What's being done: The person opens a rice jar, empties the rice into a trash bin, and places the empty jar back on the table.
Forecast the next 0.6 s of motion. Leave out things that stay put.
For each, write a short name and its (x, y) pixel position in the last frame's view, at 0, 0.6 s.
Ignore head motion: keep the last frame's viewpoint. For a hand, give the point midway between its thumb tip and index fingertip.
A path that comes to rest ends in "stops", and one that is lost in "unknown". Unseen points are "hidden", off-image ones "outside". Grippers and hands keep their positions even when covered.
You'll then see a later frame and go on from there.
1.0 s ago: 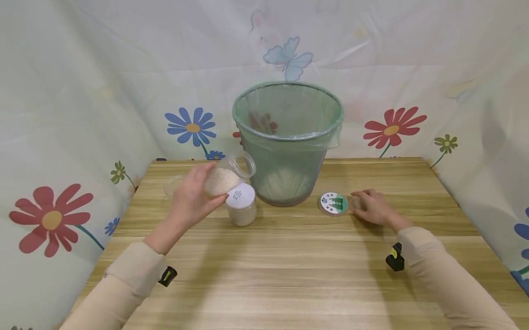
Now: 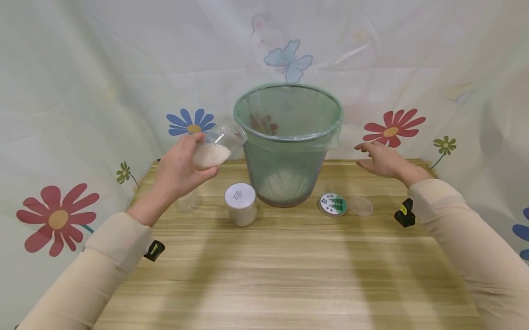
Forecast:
tall clear plastic jar: (219, 146) (219, 117)
left hand: (217, 153) (217, 128)
right hand: (357, 157) (356, 127)

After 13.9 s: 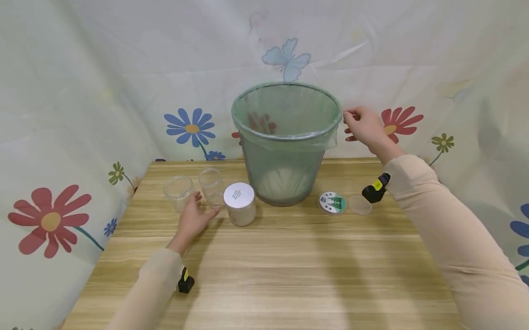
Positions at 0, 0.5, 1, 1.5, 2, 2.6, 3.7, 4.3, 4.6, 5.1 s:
wide clear rice jar: (241, 212) (241, 212) (241, 212) (241, 211) (241, 211) (244, 212) (257, 210) (269, 209) (271, 209) (273, 212)
white jar lid: (239, 195) (239, 195) (239, 195) (239, 196) (238, 195) (242, 197) (268, 200) (283, 201) (286, 201) (287, 202)
left hand: (215, 200) (221, 209) (235, 215) (240, 210) (242, 206) (246, 207) (260, 210) (272, 210) (276, 212) (277, 214)
right hand: (344, 115) (345, 141) (334, 164) (325, 177) (319, 187) (317, 191) (302, 195) (290, 195) (287, 195) (286, 198)

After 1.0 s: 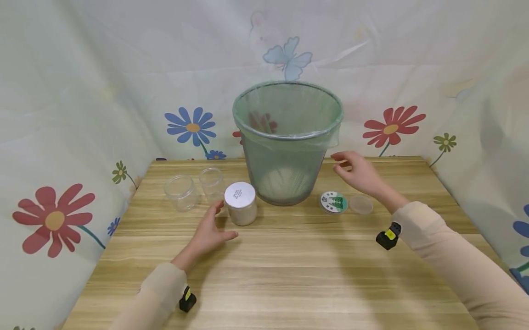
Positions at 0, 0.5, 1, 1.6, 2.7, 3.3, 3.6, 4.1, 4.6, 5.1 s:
wide clear rice jar: (242, 211) (242, 211) (242, 210) (245, 212) (258, 209) (270, 208) (272, 209) (274, 211) stops
white jar lid: (240, 194) (240, 195) (239, 195) (243, 196) (269, 199) (284, 201) (287, 201) (289, 202) (289, 203) (289, 209)
left hand: (236, 214) (241, 209) (243, 206) (247, 207) (261, 210) (274, 210) (277, 211) stops
right hand: (335, 163) (326, 177) (321, 187) (318, 190) (303, 195) (291, 195) (288, 195) (287, 198) (286, 201) (287, 210)

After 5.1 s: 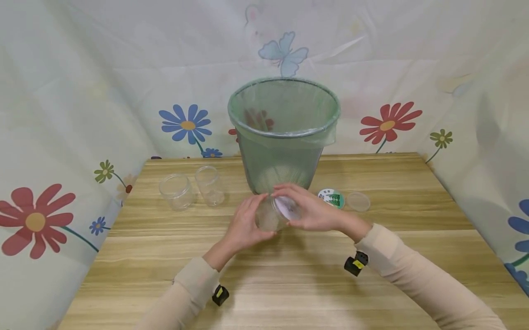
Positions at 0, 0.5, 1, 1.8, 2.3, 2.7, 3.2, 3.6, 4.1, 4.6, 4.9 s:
right hand: (284, 208) (285, 211) (282, 200) (284, 209) (284, 195) (286, 198) (285, 203) (284, 207) (285, 196) (287, 202) (289, 204)

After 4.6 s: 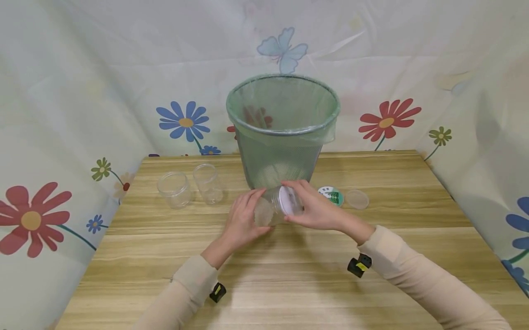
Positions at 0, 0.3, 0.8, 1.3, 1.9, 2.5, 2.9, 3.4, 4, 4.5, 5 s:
wide clear rice jar: (268, 206) (267, 205) (267, 204) (264, 205) (263, 206) (261, 207) (260, 208) (249, 200) (228, 180) (212, 160) (198, 137)
white jar lid: (288, 201) (291, 204) (305, 205) (321, 216) (337, 224) (343, 221) (344, 221) (348, 222) stops
left hand: (271, 207) (270, 205) (264, 205) (261, 206) (261, 208) (259, 208) (259, 208) (248, 202) (228, 182) (212, 163) (199, 142)
right hand: (287, 199) (288, 202) (304, 204) (320, 212) (334, 221) (340, 219) (340, 218) (342, 202) (343, 175) (346, 153) (351, 122)

